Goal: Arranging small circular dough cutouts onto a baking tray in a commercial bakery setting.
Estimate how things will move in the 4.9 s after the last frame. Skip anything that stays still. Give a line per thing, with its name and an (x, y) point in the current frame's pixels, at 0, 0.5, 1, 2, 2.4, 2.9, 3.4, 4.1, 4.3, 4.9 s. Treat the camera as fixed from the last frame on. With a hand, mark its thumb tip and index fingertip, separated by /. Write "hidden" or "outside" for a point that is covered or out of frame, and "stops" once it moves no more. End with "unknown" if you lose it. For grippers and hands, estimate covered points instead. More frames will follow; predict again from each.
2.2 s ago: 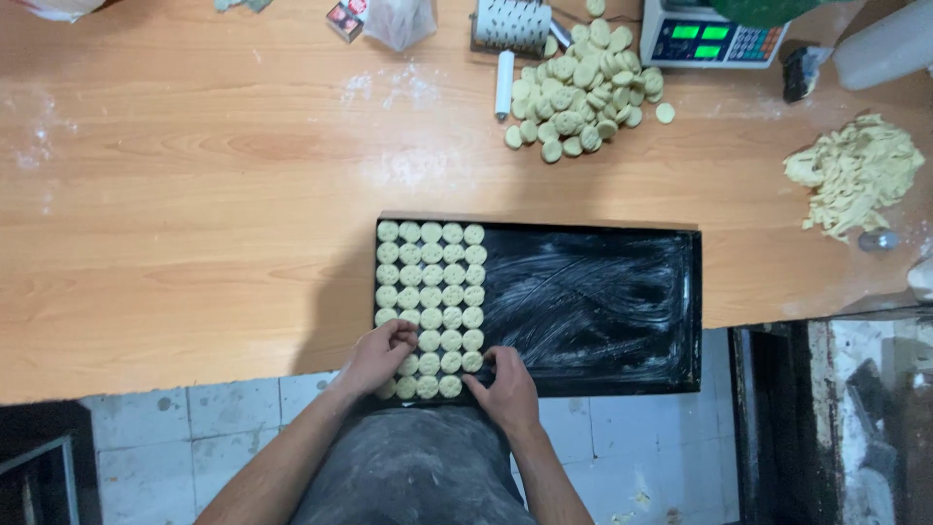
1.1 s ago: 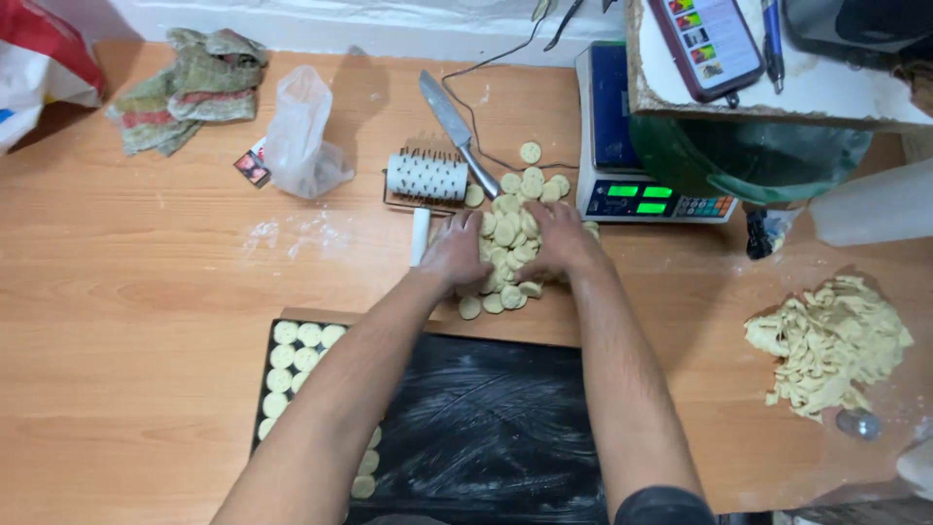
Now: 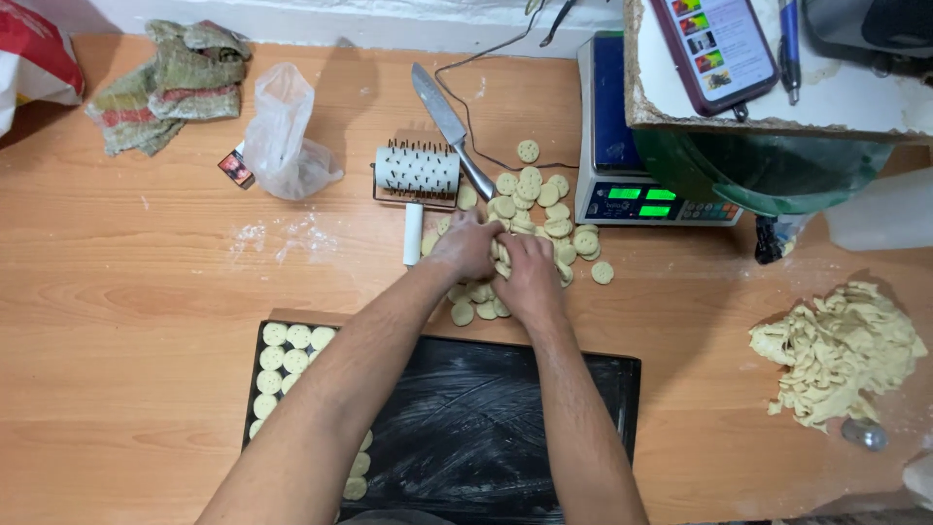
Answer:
handful of dough discs: (497, 252) (471, 253) (368, 442) outside outside outside (288, 511) (311, 432) (310, 438) (315, 462)
round dough disc: hidden hidden hidden (398, 510) outside outside stops
round dough disc: hidden hidden hidden hidden hidden outside (394, 360) (401, 353) stops
round dough disc: hidden hidden hidden hidden hidden hidden hidden hidden (355, 402) (413, 385)
left hand: (487, 269)/(501, 227) (468, 260)/(484, 235) (372, 395)/(403, 398) outside outside outside (280, 461)/(326, 472) (298, 394)/(337, 394) (296, 403)/(334, 403) (311, 421)/(352, 415)
right hand: (500, 280)/(505, 235) (470, 278)/(474, 231) (345, 498)/(347, 429) (398, 520)/(404, 494) outside outside (385, 386)/(396, 368) (324, 452)/(337, 422) (354, 427)/(359, 413) (389, 396)/(408, 380)

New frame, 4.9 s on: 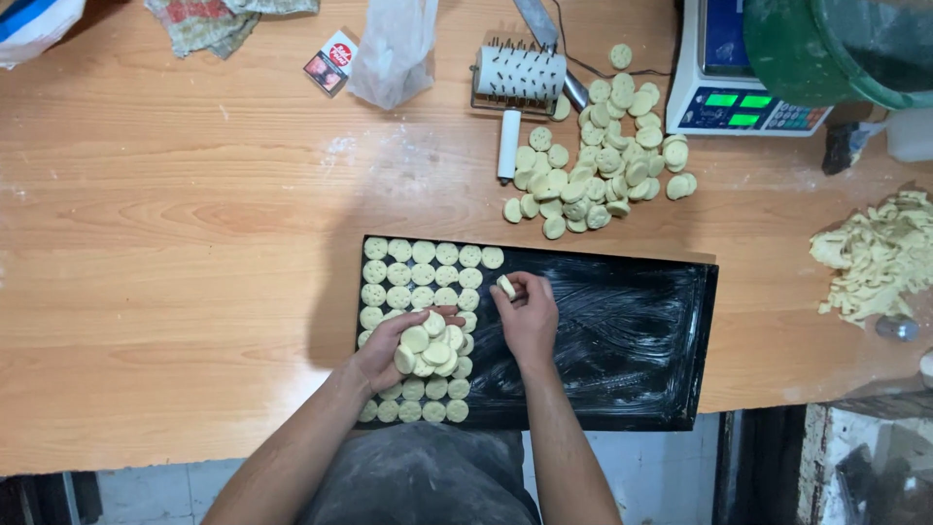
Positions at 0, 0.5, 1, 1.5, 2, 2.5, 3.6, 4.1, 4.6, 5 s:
handful of dough discs: (432, 347) (430, 345) (435, 358) (429, 378) (435, 398) (435, 395) (430, 399) (437, 400) (431, 411) (437, 422)
round dough disc: hidden hidden (447, 331) (494, 300) stops
round dough disc: hidden hidden hidden hidden (459, 360) (491, 327) stops
round dough disc: hidden hidden hidden hidden hidden hidden hidden (448, 376) (491, 367) (491, 366)
left hand: (428, 310)/(459, 309) (423, 309)/(457, 307) (436, 315)/(466, 319) (439, 342)/(465, 342) (459, 376)/(476, 382) (436, 356)/(469, 360) (430, 365)/(451, 368) (435, 367)/(459, 366) (435, 384)/(464, 375) (436, 364)/(479, 384)
right hand: (491, 293)/(507, 279) (493, 299)/(505, 279) (452, 338)/(458, 311) (497, 303)/(505, 298) (463, 367)/(463, 351) (492, 344)/(504, 327) (485, 364)/(501, 341) (458, 395)/(463, 375) (494, 369)/(503, 357) (485, 385)/(505, 363)

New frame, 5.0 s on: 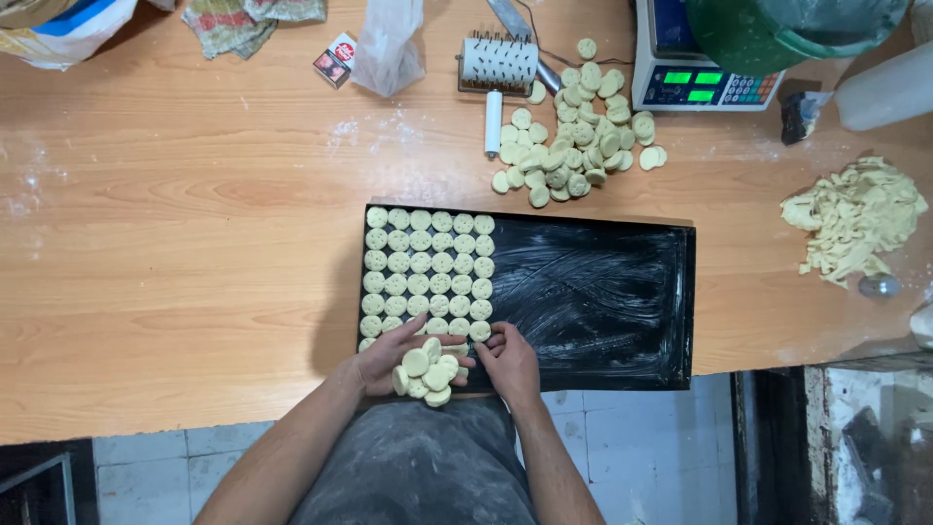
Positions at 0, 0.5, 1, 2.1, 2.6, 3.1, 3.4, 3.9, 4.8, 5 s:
handful of dough discs: (427, 373) (428, 383) (422, 373) (416, 371) (434, 353) (435, 313) (440, 279) (433, 303) (439, 316) (440, 324)
round dough disc: hidden (485, 341) (478, 354) (468, 353) stops
round dough disc: hidden hidden hidden hidden (471, 317) (490, 236) (487, 229) stops
left hand: (425, 316)/(467, 339) (437, 355)/(465, 360) (422, 357)/(454, 348) (423, 354)/(450, 344) (439, 333)/(464, 325) (448, 312)/(454, 300) (441, 271)/(451, 256) (444, 286)/(453, 278) (450, 292)/(459, 294) (449, 303)/(457, 302)
right hand: (475, 348)/(493, 329) (476, 341)/(484, 332) (480, 360)/(491, 350) (474, 376)/(487, 369) (462, 325)/(471, 314) (491, 248)/(499, 229) (488, 241)/(494, 227) (490, 259)/(501, 249) (480, 285)/(488, 277) (488, 285)/(498, 268)

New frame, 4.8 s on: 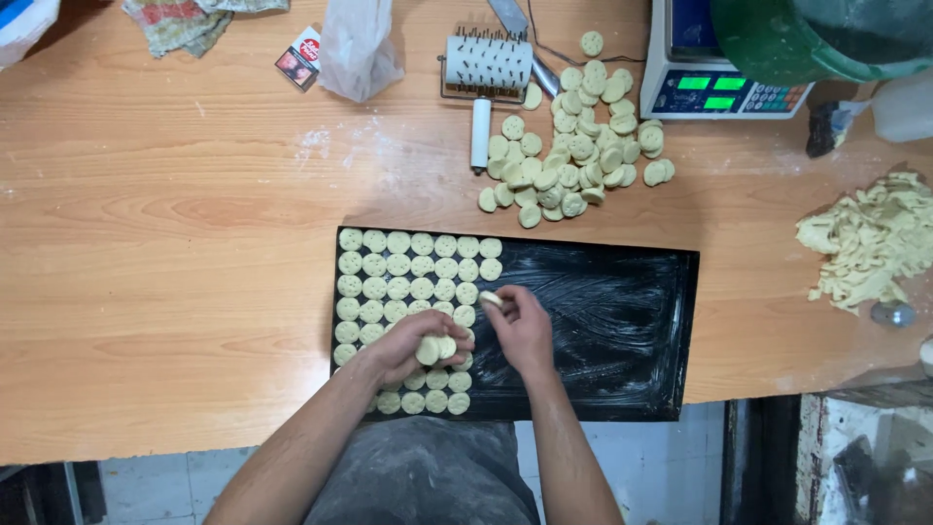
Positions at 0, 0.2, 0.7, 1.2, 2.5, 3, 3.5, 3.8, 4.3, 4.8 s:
round dough disc: hidden hidden (452, 336) (497, 313) stops
round dough disc: hidden hidden hidden hidden (432, 341) (451, 363) (498, 354) (499, 362) (508, 357) (486, 349)
left hand: (446, 323)/(457, 323) (445, 335)/(454, 330) (425, 290)/(460, 302) (438, 334)/(442, 323) (439, 331)/(447, 334) (443, 336)/(464, 346) (441, 348)/(457, 353) (419, 363)/(440, 368) (440, 380)/(452, 379) (529, 213)/(508, 183)
right hand: (479, 315)/(488, 304) (488, 314)/(499, 297) (448, 345)/(455, 316) (491, 336)/(503, 319) (497, 338)/(505, 332) (496, 338)/(515, 338) (500, 367)/(510, 357) (497, 390)/(507, 372) (507, 384)/(527, 358) (570, 230)/(570, 162)

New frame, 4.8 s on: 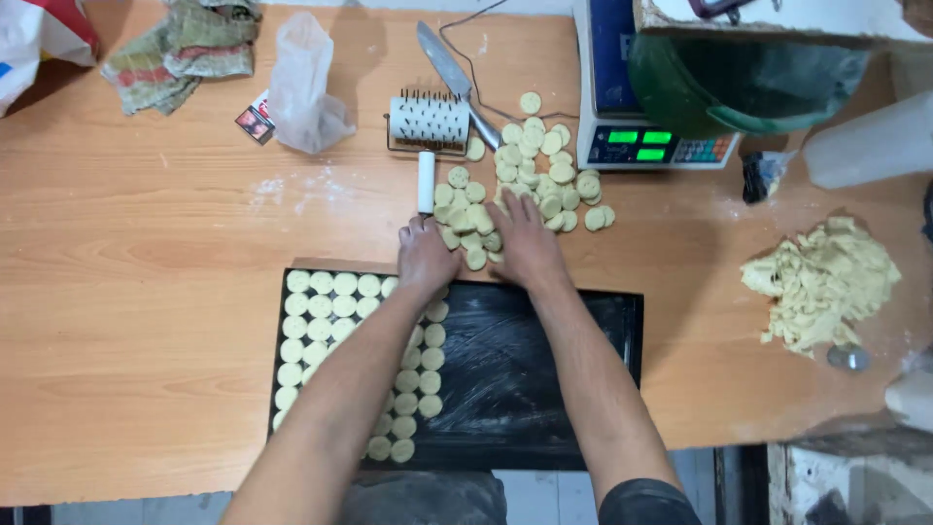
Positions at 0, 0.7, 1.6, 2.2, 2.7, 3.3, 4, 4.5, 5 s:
handful of dough discs: (474, 233) (478, 248) (418, 296) (337, 480) (262, 461) (259, 474) (276, 481) (337, 471) (376, 432)
round dough disc: hidden hidden (417, 224) (398, 225) (424, 345) (413, 427) (421, 420) stops
round dough disc: hidden hidden hidden hidden hidden (365, 416) (430, 438) (425, 443) (420, 440)
left hand: (456, 256)/(436, 227) (470, 267)/(456, 220) (389, 259)/(426, 254) (314, 429)/(362, 428) (233, 425)/(294, 414) (228, 433)/(288, 421) (248, 438)/(306, 428) (323, 428)/(369, 427) (370, 392)/(406, 395)
right hand: (493, 273)/(489, 207) (477, 269)/(479, 224) (438, 288)/(443, 265) (389, 230)/(418, 228) (423, 350)/(435, 338) (414, 430)/(431, 421) (419, 459)/(433, 447) (423, 450)/(439, 444) (425, 426)/(437, 420)

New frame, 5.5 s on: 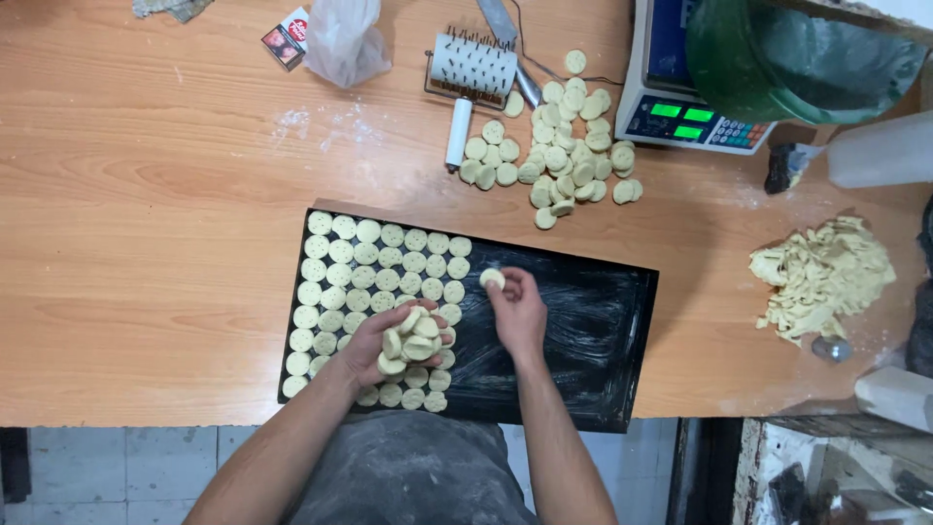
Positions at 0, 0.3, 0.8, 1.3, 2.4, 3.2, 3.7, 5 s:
handful of dough discs: (411, 340) (409, 340) (418, 329) (416, 339) (422, 342) (417, 365) (424, 364) (415, 388)
round dough disc: (493, 280) (484, 260) (486, 246) stops
left hand: (408, 303)/(436, 305) (406, 304)/(435, 304) (422, 292)/(448, 297) (424, 302)/(452, 308) (430, 311)/(462, 319) (429, 346)/(451, 351) (436, 343)/(455, 343) (425, 376)/(442, 369)
right hand: (484, 287)/(496, 274) (481, 267)/(504, 253) (474, 275)/(487, 260) (484, 275)/(493, 268) (474, 310)/(489, 289) (474, 321)/(490, 309) (476, 329)/(486, 310) (473, 364)/(480, 343)

